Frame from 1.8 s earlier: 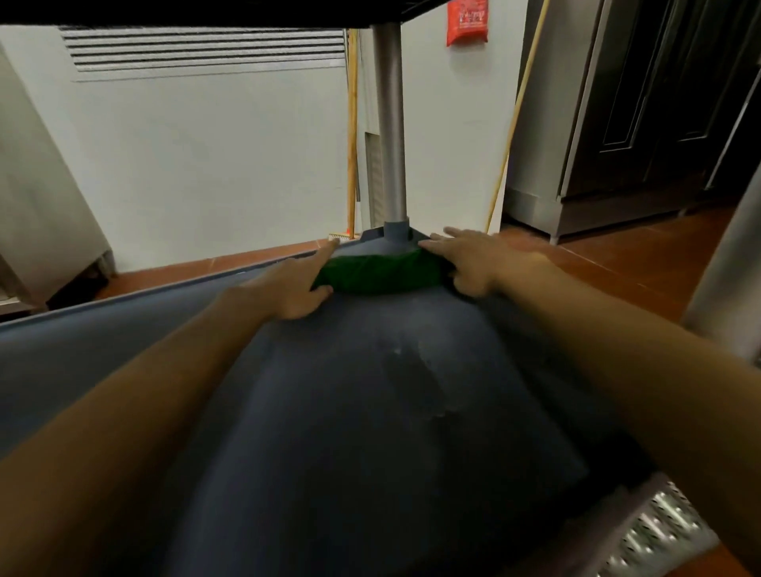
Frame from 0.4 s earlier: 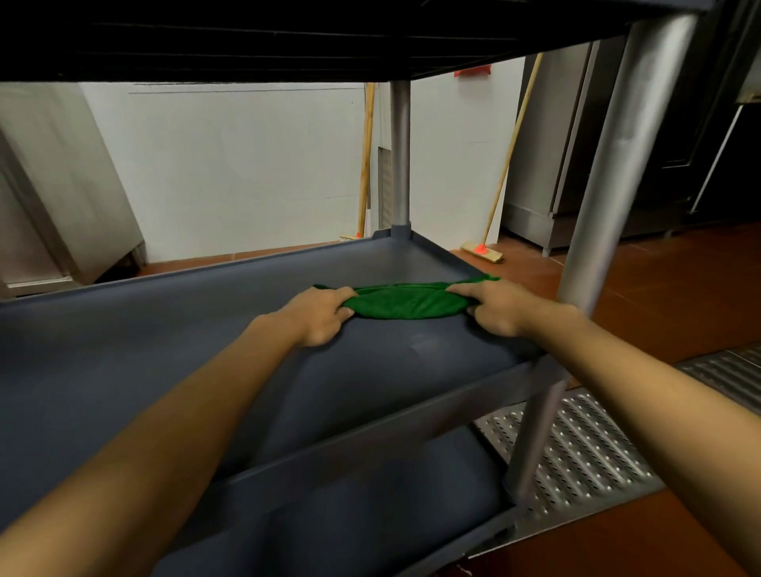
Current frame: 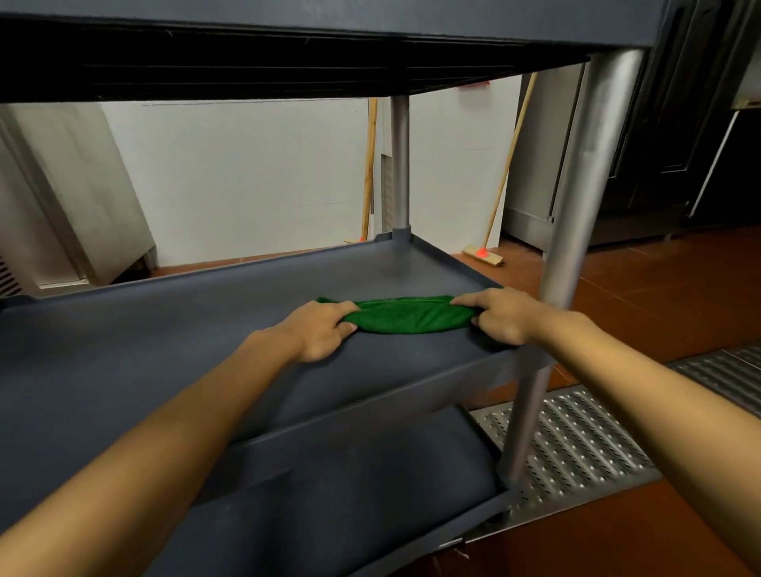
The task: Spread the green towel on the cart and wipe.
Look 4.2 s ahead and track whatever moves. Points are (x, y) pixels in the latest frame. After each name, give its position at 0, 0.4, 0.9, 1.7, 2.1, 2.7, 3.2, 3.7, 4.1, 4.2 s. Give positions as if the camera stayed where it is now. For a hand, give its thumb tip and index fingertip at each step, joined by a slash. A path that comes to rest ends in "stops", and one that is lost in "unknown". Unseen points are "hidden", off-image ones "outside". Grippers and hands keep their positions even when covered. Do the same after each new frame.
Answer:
green towel: (407, 314) (404, 333) (383, 364) (304, 399) (244, 416) (41, 482) outside (37, 457) (43, 427) (61, 405)
left hand: (352, 322)/(357, 314) (347, 343)/(356, 333) (326, 382)/(328, 388) (239, 413)/(221, 431) (170, 426)/(181, 433) outside/(7, 475) outside outside outside outside
right hand: (483, 315)/(449, 297) (481, 322)/(454, 315) (453, 352)/(438, 345) (357, 369)/(380, 378) (306, 383)/(336, 394) (136, 433)/(218, 439) (33, 470)/(135, 466) (87, 397)/(121, 376) (120, 412)/(115, 384) (123, 390)/(137, 368)

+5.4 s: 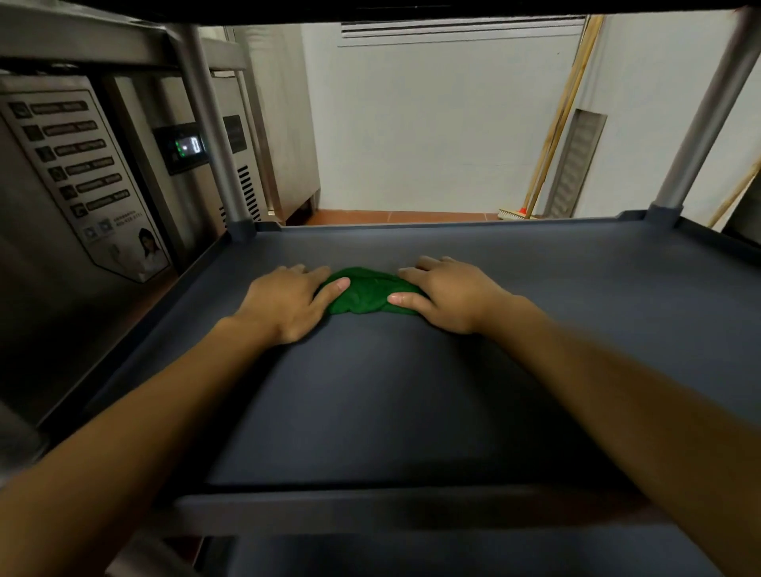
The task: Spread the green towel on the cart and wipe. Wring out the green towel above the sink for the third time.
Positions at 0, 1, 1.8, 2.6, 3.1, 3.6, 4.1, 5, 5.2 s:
green towel: (366, 290) (392, 395) (399, 432) hidden hidden hidden hidden hidden hidden
left hand: (345, 279)/(332, 283) (357, 382)/(319, 396) (326, 415)/(313, 423) unknown
right hand: (393, 294)/(395, 271) (438, 401)/(426, 358) (464, 399)/(440, 371) unknown

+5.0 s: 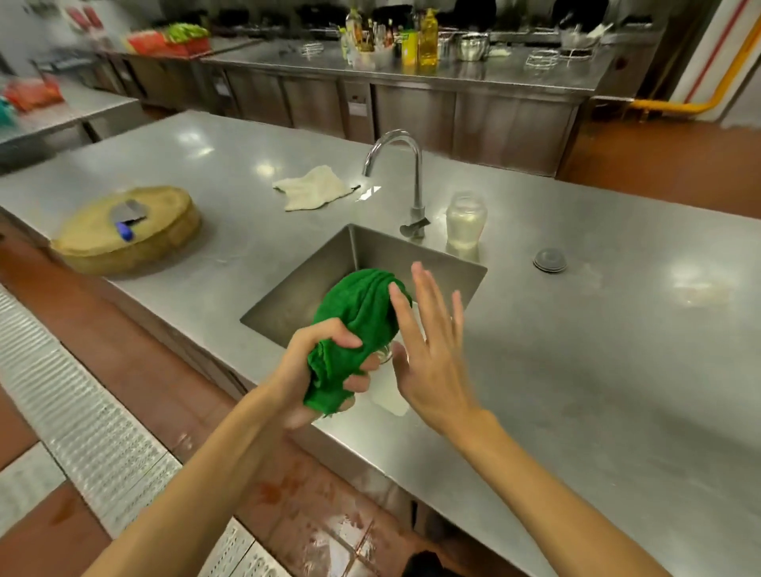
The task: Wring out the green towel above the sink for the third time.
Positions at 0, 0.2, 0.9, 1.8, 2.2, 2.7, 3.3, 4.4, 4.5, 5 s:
green towel: (354, 327) (357, 293) (359, 253) (359, 234) (359, 240) (349, 208) (350, 224) (345, 210) (345, 207) (347, 214)
left hand: (364, 350)/(381, 351) (371, 303)/(381, 311) (330, 235)/(363, 260) (367, 221)/(364, 223) (363, 225)/(371, 230) (363, 202)/(363, 192) (359, 212)/(356, 214) (358, 201)/(356, 185) (357, 198)/(354, 182) (362, 205)/(361, 190)
right hand: (409, 338)/(403, 280) (372, 288)/(377, 229) (391, 255)/(381, 223) (364, 259)/(377, 238) (380, 259)/(383, 224) (331, 239)/(336, 237) (356, 256)/(364, 216) (336, 237)/(344, 232) (336, 237)/(343, 229) (338, 244)/(345, 233)

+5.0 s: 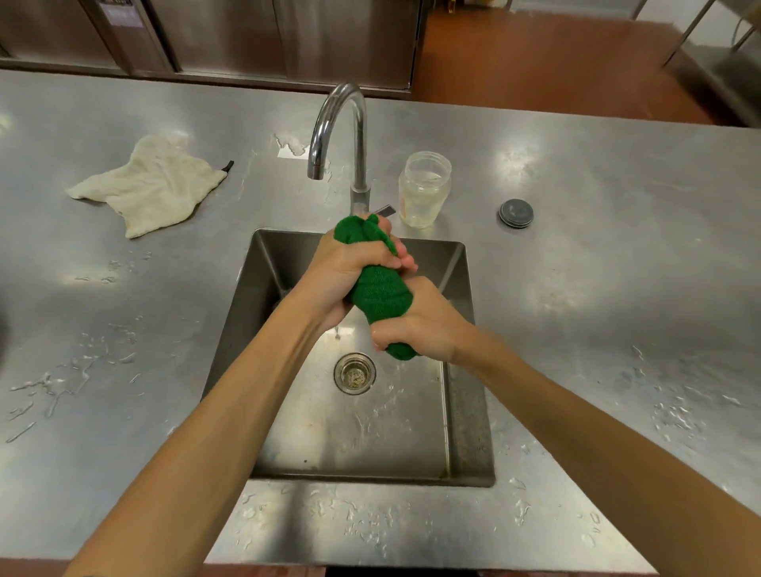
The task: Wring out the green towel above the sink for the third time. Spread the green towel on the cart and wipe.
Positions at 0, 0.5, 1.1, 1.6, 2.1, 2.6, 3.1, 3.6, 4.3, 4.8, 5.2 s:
green towel: (377, 287) (457, 318) (671, 400) outside hidden hidden hidden hidden outside outside outside
left hand: (401, 266)/(391, 238) (453, 228)/(449, 268) (664, 347)/(705, 316) outside unknown
right hand: (375, 341)/(390, 324) (443, 377)/(467, 370) (646, 447)/(669, 374) outside outside unknown

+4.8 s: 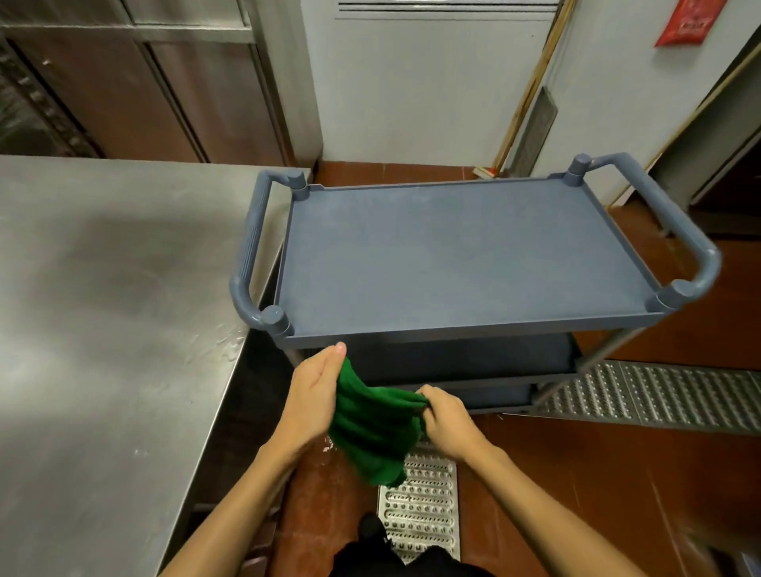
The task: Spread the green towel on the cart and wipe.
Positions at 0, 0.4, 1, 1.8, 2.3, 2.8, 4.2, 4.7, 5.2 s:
green towel: (376, 422) (367, 413) (387, 426) (389, 415) (376, 375) (367, 345) (375, 383) (379, 402) (381, 414)
left hand: (343, 344)/(333, 382) (309, 360)/(307, 379) (351, 400)/(355, 410) (358, 406)/(358, 399) unknown
right hand: (428, 412)/(417, 412) (413, 404)/(418, 418) (417, 416)/(415, 427) (404, 403)/(396, 401) unknown

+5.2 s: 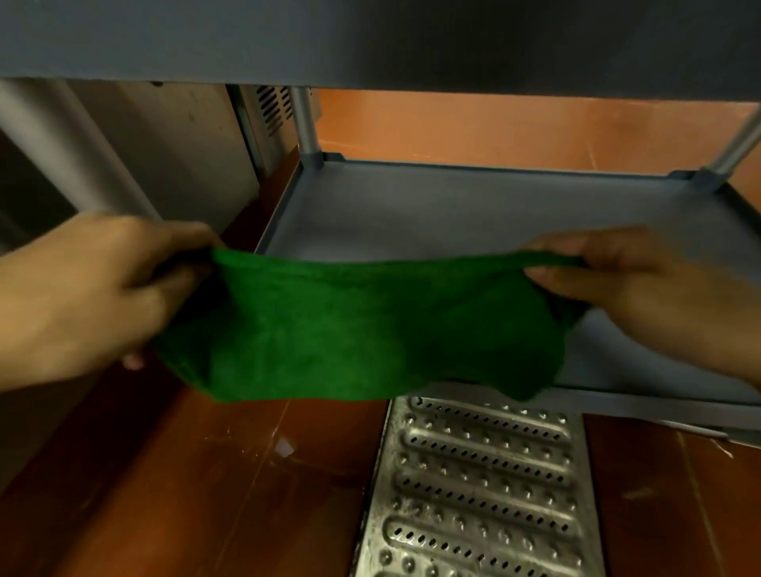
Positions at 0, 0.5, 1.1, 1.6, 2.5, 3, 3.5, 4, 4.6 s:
green towel: (375, 324) (385, 234) (381, 273) (384, 304) (410, 327) (498, 296) (554, 159) (518, 232) (520, 252)
left hand: (207, 279)/(226, 279) (291, 162)/(303, 162) (325, 301)/(317, 290) (317, 327)/(321, 326) (350, 281)/(328, 302) (408, 270)/(412, 264) (477, 157)/(479, 145) (454, 251)/(473, 222) (453, 268)/(472, 250)
right hand: (523, 264)/(499, 283) (487, 173)/(473, 174) (447, 304)/(428, 270) (456, 334)/(429, 304) (499, 347)/(485, 299) (614, 295)/(601, 279) (661, 161)/(660, 136) (591, 273)/(567, 228) (609, 310)/(574, 266)

